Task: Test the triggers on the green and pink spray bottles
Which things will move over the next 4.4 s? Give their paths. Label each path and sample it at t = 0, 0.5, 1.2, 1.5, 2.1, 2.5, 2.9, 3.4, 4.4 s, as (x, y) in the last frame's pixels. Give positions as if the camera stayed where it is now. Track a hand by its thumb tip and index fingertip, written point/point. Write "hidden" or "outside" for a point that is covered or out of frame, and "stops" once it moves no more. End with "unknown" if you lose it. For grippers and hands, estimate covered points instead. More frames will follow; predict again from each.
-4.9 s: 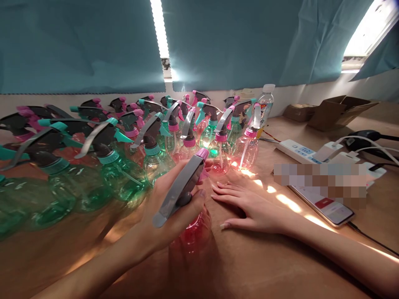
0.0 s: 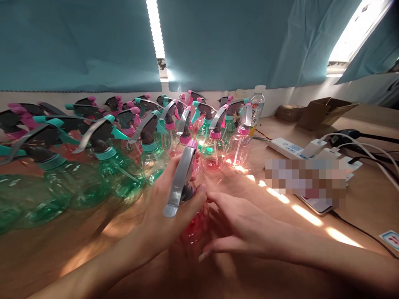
pink spray bottle: (190, 202) (197, 210) (285, 134) (265, 131) (263, 135) (263, 142) stops
left hand: (201, 185)/(199, 166) (217, 195)/(209, 167) (254, 219)/(250, 192) (260, 207)/(256, 185) (260, 205)/(257, 184) (258, 206)/(256, 185) (210, 224)/(216, 206) outside outside
right hand: (205, 261)/(191, 196) (184, 261)/(184, 201) (274, 151)/(277, 125) (258, 145)/(259, 123) (257, 148)/(257, 129) (276, 171)/(273, 149) (214, 221)/(205, 216) outside outside

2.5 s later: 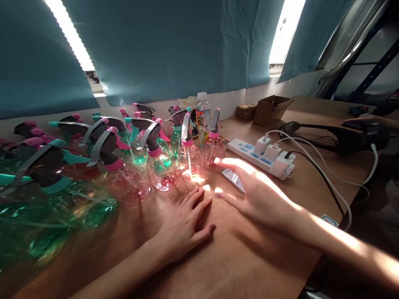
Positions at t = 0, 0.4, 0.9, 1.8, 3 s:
left hand: (212, 225)/(212, 200) (154, 268)/(165, 240) unknown
right hand: (215, 189)/(211, 165) (150, 270)/(139, 267) unknown

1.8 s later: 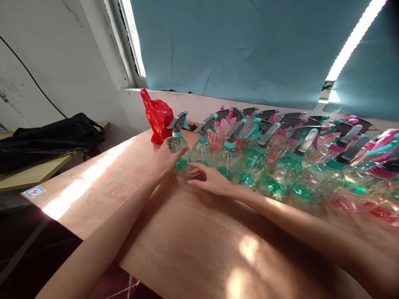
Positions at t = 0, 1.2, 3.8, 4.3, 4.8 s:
green spray bottle: (179, 146) (335, 220) hidden outside outside
left hand: (186, 147)/(174, 138) (326, 239)/(301, 199) unknown
right hand: (189, 183)/(186, 164) (301, 253)/(293, 196) outside/(371, 224) outside/(372, 224) outside/(373, 224)

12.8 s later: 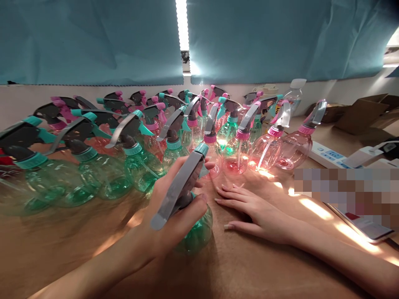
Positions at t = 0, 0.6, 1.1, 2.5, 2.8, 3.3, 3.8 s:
left hand: (204, 193)/(209, 169) (202, 197)/(208, 178) (202, 191)/(204, 182) (203, 187)/(207, 167) (201, 188)/(207, 171) (202, 190)/(199, 189) unknown

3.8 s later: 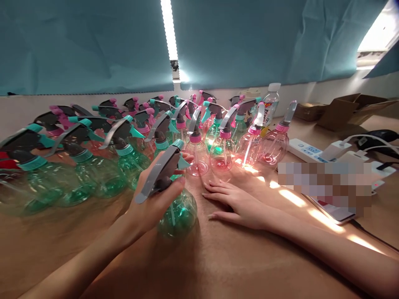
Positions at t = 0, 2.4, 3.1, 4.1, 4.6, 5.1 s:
green spray bottle: hidden outside outside outside (25, 253) (15, 256)
right hand: (212, 221)/(201, 196) (80, 263)/(86, 255) (85, 259)/(94, 256) outside/(5, 244) outside/(26, 238) outside/(19, 237)

